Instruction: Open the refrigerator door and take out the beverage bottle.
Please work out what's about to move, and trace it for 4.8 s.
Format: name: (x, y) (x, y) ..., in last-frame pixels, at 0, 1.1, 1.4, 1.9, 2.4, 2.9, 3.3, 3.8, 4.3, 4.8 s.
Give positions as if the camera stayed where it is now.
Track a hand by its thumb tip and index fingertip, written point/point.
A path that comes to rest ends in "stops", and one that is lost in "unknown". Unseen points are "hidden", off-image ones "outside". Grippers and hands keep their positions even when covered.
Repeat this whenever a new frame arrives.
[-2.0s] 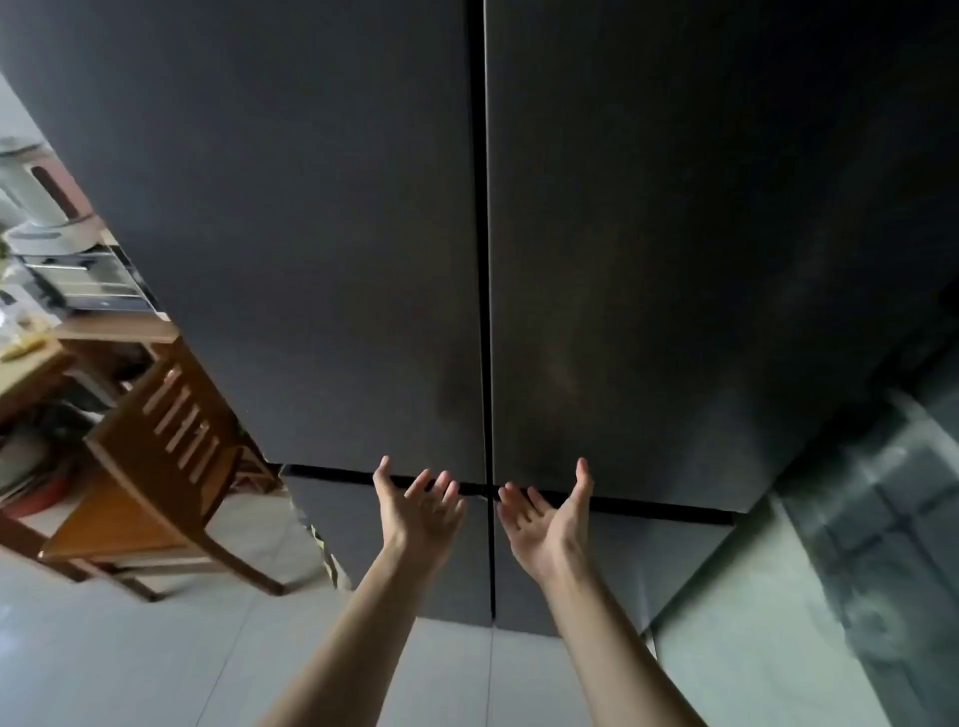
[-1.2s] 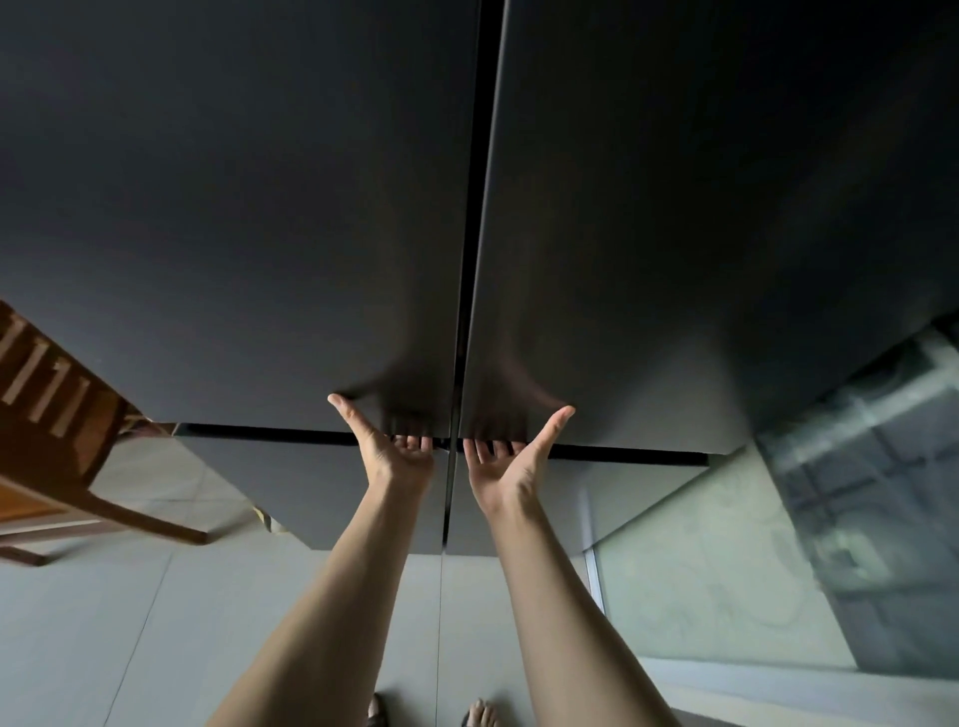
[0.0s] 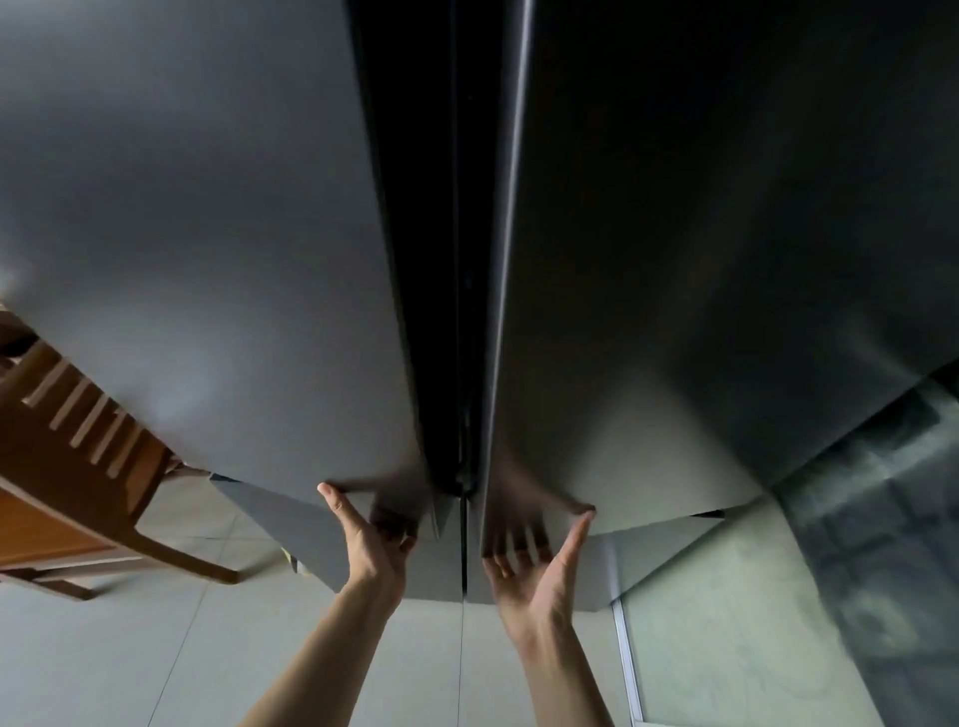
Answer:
dark fridge door with display panel: (217, 247) hidden outside hidden hidden hidden hidden hidden hidden hidden
small clear beverage bottle: hidden hidden hidden hidden hidden outside outside (84, 660) hidden hidden
white bottle cap: hidden hidden hidden hidden hidden outside outside (58, 405) hidden hidden
left hand: (329, 485)/(375, 488) (366, 615)/(413, 532) (418, 392)/(472, 228) (255, 495)/(312, 321) outside unknown
right hand: (577, 511)/(520, 512) (391, 635)/(390, 540) (498, 461)/(481, 346) (554, 577)/(544, 455) (166, 515)/(187, 386) outside outside unknown

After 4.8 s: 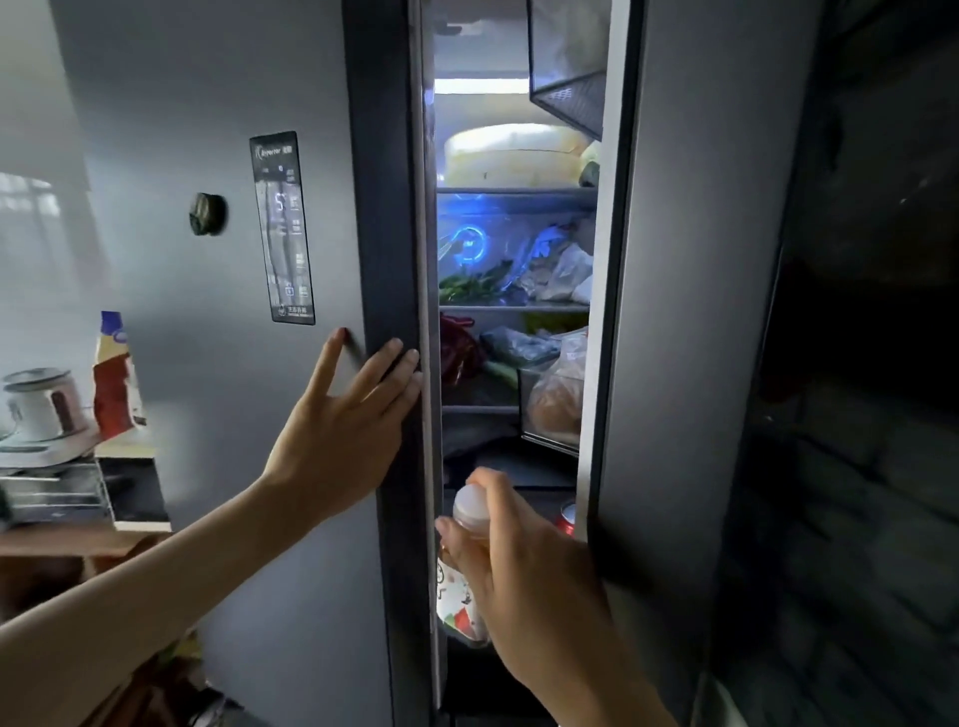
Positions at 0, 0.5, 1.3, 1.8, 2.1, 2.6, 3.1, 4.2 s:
dark fridge door with display panel: (255, 352) (257, 351) (277, 341) (278, 287) stops
dark fridge door with butterfly magnet: (712, 360) (712, 360) (712, 360) (712, 360) hidden hidden hidden (607, 292)
small clear beverage bottle: (466, 577) (436, 558) (392, 527) (439, 518) hidden hidden hidden (509, 501)
white bottle cap: (474, 505) (454, 491) (415, 473) (450, 461) hidden hidden hidden (521, 448)
left hand: (390, 412)/(409, 363) (418, 406)/(458, 358) (444, 386)/(452, 338) (820, 434)/(882, 389) unknown
right hand: (437, 524)/(454, 488) (410, 509)/(435, 469) (368, 495)/(408, 444) (408, 468)/(443, 449) unknown

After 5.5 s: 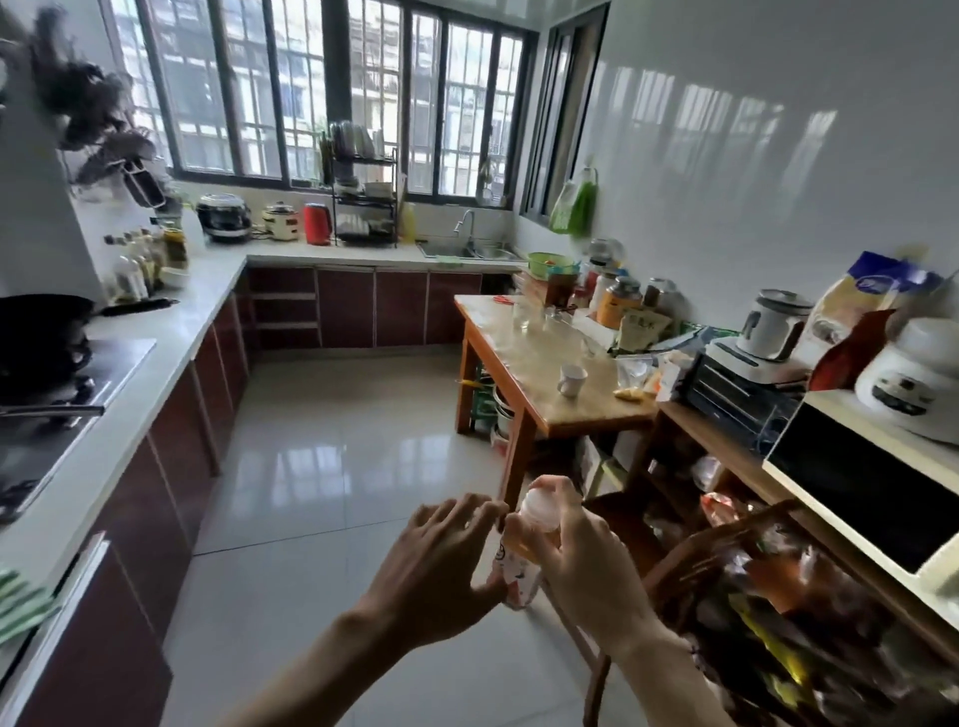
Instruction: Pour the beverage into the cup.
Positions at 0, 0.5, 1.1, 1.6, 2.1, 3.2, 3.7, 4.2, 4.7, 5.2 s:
small clear beverage bottle: (524, 558) (466, 435) (474, 371) (489, 338) (492, 345) (272, 438) (142, 569) outside outside outside
white bottle cap: (541, 507) (476, 412) (473, 355) (492, 328) (493, 339) (252, 431) (107, 574) outside outside outside
white cup with handle: (571, 379) (571, 379) (571, 379) (571, 379) (560, 376) (276, 391) (121, 507) outside outside outside
left hand: (514, 572)/(507, 508) (480, 455)/(466, 422) (486, 378)/(472, 363) (497, 349)/(492, 330) (501, 352)/(491, 341) (288, 432)/(259, 435) (166, 544)/(118, 581) outside outside outside
right hand: (507, 520)/(524, 485) (456, 419)/(468, 399) (531, 371)/(541, 366) (552, 369)/(576, 372) (545, 373)/(570, 370) (294, 412)/(246, 380) (147, 527)/(66, 514) outside outside outside

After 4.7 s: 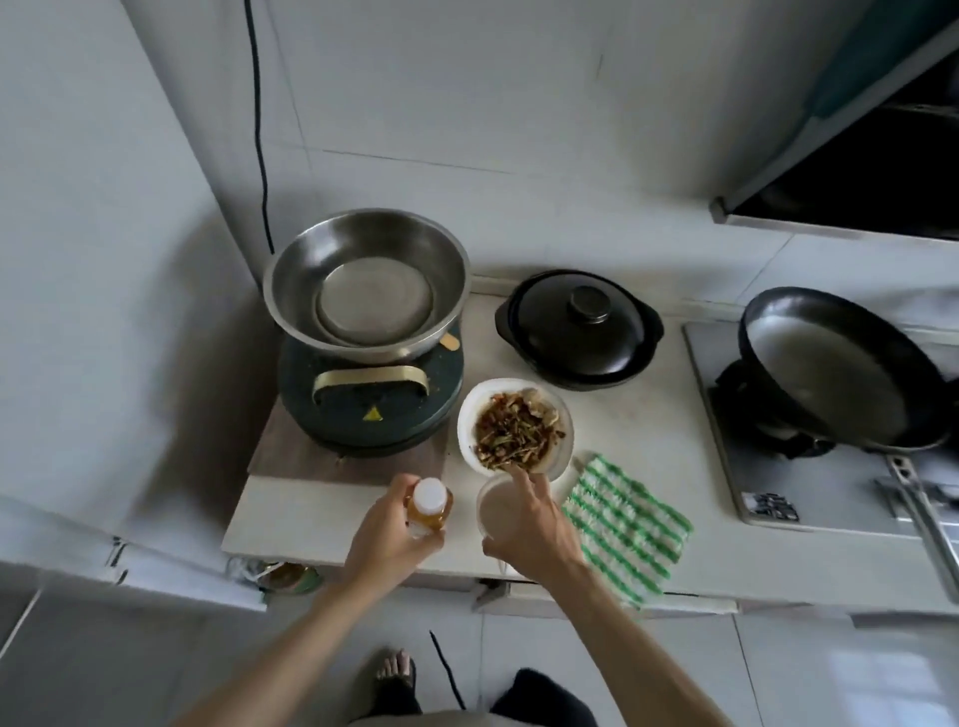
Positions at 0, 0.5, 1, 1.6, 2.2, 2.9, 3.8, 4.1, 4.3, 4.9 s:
small clear beverage bottle: (427, 513) (454, 519) (456, 518) (448, 518) (437, 525) (436, 521) (446, 515) (461, 509) stops
white bottle cap: (430, 495) (458, 505) (460, 504) (456, 501) hidden hidden (596, 513) (615, 578) (613, 571) (606, 573)
white cup with handle: (505, 510) (506, 514) (517, 517) (527, 517) stops
left hand: (448, 534)/(426, 494) (475, 541)/(452, 502) (474, 543)/(453, 487) (464, 535)/(462, 489) (458, 528)/(453, 497) (467, 537)/(468, 488) (463, 546)/(456, 505) (468, 537)/(468, 494) (467, 536)/(468, 490) (460, 535)/(467, 487)
right hand: (480, 551)/(504, 471) (483, 554)/(512, 473) (502, 552)/(545, 481) (444, 496)/(478, 473) (455, 510)/(459, 487) (435, 511)/(465, 467) (577, 512)/(594, 494) (597, 581)/(617, 566) (595, 569)/(613, 554) (591, 572)/(611, 552)

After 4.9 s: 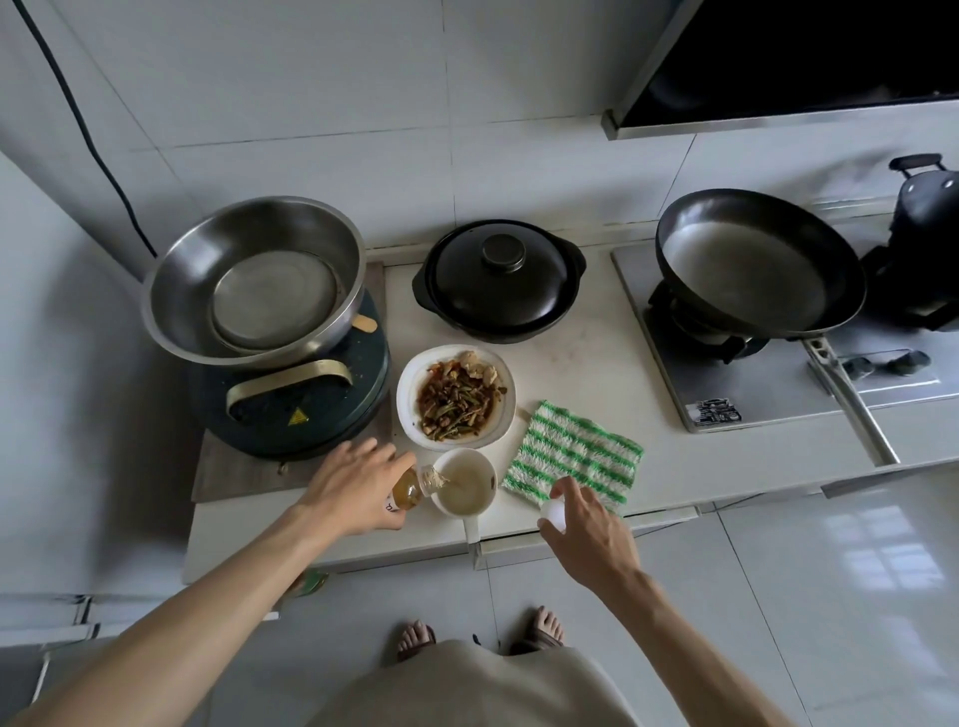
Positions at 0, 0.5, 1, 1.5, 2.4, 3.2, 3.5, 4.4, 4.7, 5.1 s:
small clear beverage bottle: (405, 490) (403, 489) (405, 486) (401, 485) (404, 485) (406, 486) (402, 482) (390, 491) (384, 494) (398, 496)
white bottle cap: (554, 513) (555, 519) (558, 528) (553, 533) (551, 529) (534, 509) (515, 493) (420, 463) (409, 461) (388, 468)
left hand: (406, 513)/(406, 465) (400, 517)/(407, 466) (398, 511)/(407, 460) (400, 510)/(408, 457) (401, 505)/(410, 457) (402, 509)/(411, 458) (412, 512)/(414, 457) (421, 514)/(412, 449) (416, 511)/(405, 440) (426, 506)/(407, 456)
right hand: (540, 516)/(557, 492) (543, 521)/(558, 497) (547, 532)/(560, 510) (542, 536)/(555, 514) (542, 536)/(552, 511) (518, 515)/(530, 489) (501, 507)/(508, 474) (406, 440)/(435, 436) (388, 466)/(397, 431) (405, 436)/(420, 435)

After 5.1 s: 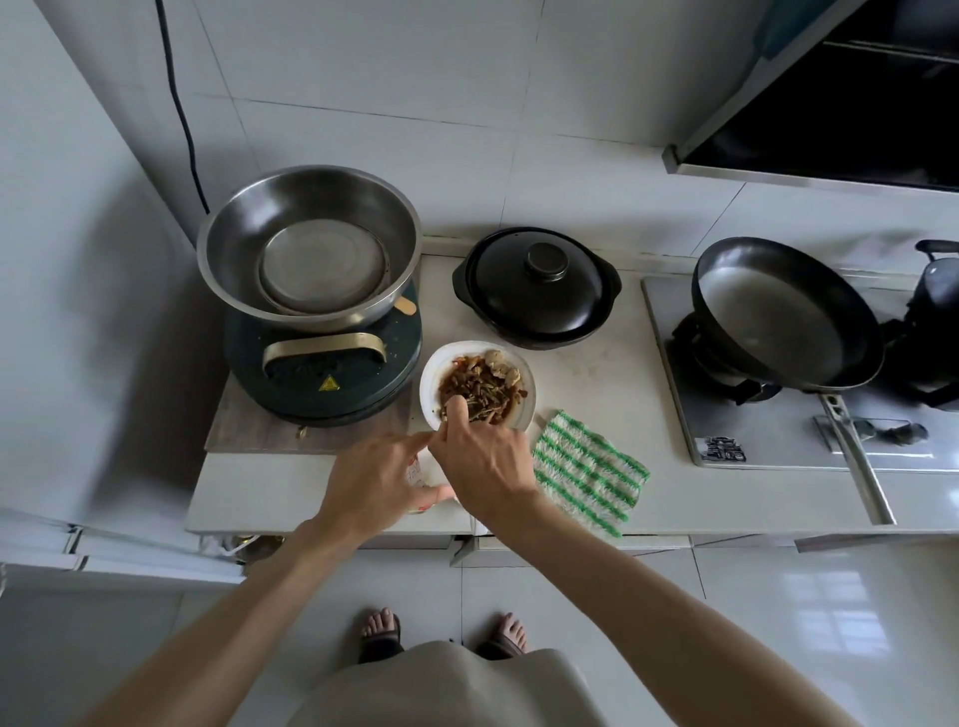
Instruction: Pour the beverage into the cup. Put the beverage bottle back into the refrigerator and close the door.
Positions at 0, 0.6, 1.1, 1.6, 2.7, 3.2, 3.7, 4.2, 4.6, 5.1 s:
small clear beverage bottle: (424, 477) (390, 470) (406, 474) (407, 472) (405, 471) (405, 471) (405, 471) (405, 471) (347, 475) outside
white bottle cap: (422, 448) (388, 454) (410, 459) (410, 458) (415, 457) (415, 457) (415, 457) (371, 454) (330, 451) outside
white cup with handle: (478, 479) (478, 479) (478, 477) (478, 479) (558, 492) (492, 492) (484, 490) (496, 487) (496, 487) hidden
left hand: (452, 490)/(439, 440) (413, 481)/(389, 451) (431, 494)/(408, 458) (429, 492)/(407, 457) (517, 536)/(512, 472) (479, 539)/(475, 486) (481, 538)/(483, 482) (405, 504)/(385, 448) (348, 509)/(315, 470) outside
right hand: (445, 419)/(458, 421) (478, 483)/(497, 474) (466, 517)/(506, 484) (446, 506)/(494, 480) (542, 535)/(565, 484) (483, 535)/(504, 482) (472, 534)/(496, 478) (400, 483)/(409, 436) (298, 477)/(307, 437) outside

